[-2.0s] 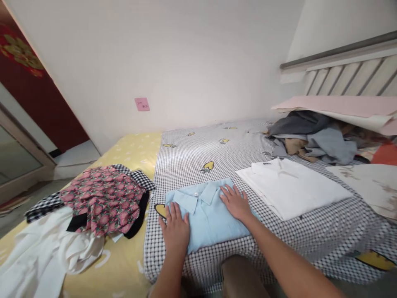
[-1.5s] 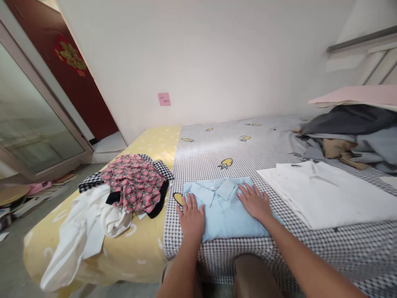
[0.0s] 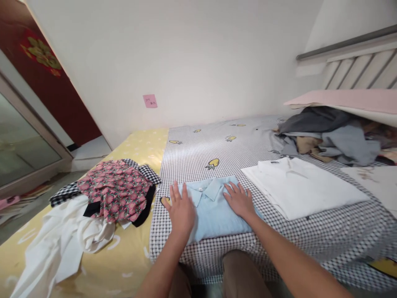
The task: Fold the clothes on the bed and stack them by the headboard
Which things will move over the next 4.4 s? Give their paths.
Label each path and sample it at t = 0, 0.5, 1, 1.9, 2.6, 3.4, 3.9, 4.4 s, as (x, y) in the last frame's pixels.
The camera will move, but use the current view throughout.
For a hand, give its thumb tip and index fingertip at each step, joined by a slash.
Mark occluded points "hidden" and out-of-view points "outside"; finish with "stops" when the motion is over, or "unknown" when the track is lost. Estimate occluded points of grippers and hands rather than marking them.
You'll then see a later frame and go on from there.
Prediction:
light blue collared shirt: (212, 209) (212, 209) (212, 209) (212, 209) (212, 209) (216, 209) (207, 204) (252, 180)
left hand: (188, 198)/(185, 186) (213, 212)/(211, 200) (212, 210)/(209, 199) (212, 210)/(209, 198) (201, 211)/(200, 201) (175, 212)/(178, 205) unknown
right hand: (225, 192)/(225, 184) (225, 192)/(225, 184) (251, 188)/(250, 179) (246, 194)/(244, 196) (244, 196)/(246, 194) (242, 198)/(242, 195) (239, 191)/(235, 189) (288, 160)/(282, 156)

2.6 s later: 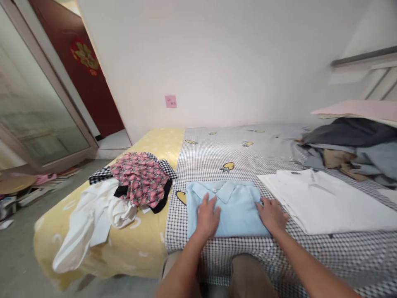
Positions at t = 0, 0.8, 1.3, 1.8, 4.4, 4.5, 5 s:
light blue collared shirt: (228, 209) (230, 209) (223, 203) (275, 186) (303, 192) stops
left hand: (216, 209)/(214, 199) (190, 206)/(192, 200) unknown
right hand: (260, 202)/(261, 200) (258, 203)/(257, 201) (255, 196)/(251, 193) (314, 170)/(308, 166) (265, 205)/(264, 192) (254, 203)/(252, 192) (243, 206)/(241, 197)

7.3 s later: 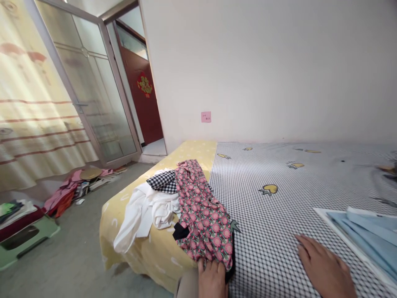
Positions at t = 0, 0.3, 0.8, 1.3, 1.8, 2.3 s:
pink floral top with black trim: (203, 215) (207, 222) (210, 229) (204, 214) stops
left hand: (221, 287)/(224, 271) outside/(231, 281) outside (201, 246)/(205, 258) (198, 243)/(203, 251) (207, 243)/(215, 248)
right hand: (300, 248)/(295, 237) (299, 247)/(296, 238) (301, 248)/(297, 238) (300, 247)/(295, 237) (301, 246)/(294, 235) (225, 245)/(223, 228)

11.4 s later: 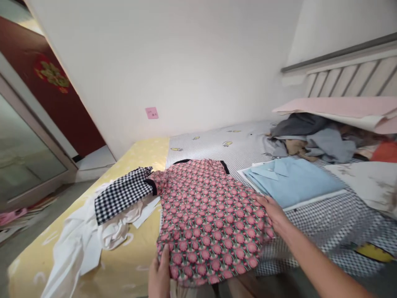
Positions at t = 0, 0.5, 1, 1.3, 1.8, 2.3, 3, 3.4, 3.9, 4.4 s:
pink floral top with black trim: (210, 219) (210, 233) (208, 219) stops
right hand: (253, 198)/(255, 201) (275, 263)/(264, 260) (253, 212)/(246, 208) (207, 197)/(208, 189) (222, 175)/(227, 169) (229, 185)/(231, 177) (238, 198)/(238, 190) (240, 202)/(237, 192) (196, 208)/(195, 198) (199, 203)/(197, 195)

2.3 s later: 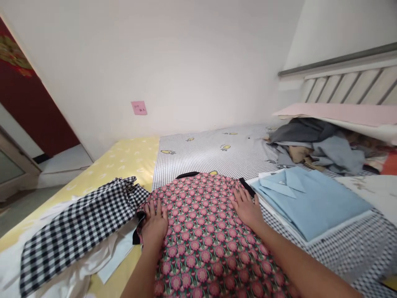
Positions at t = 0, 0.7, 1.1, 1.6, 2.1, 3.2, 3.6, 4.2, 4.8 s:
pink floral top with black trim: (205, 235) (205, 235) (205, 235) (205, 235) (205, 235) (226, 266) (225, 266) (223, 270) (218, 267)
left hand: (164, 212)/(158, 202) (161, 250)/(155, 234) (161, 260)/(155, 242) (161, 259)/(155, 241) (162, 261)/(156, 244) outside outside outside outside
right hand: (234, 200)/(234, 190) (248, 221)/(246, 208) (252, 228)/(246, 213) (195, 239)/(192, 222) (199, 231)/(195, 217) stops

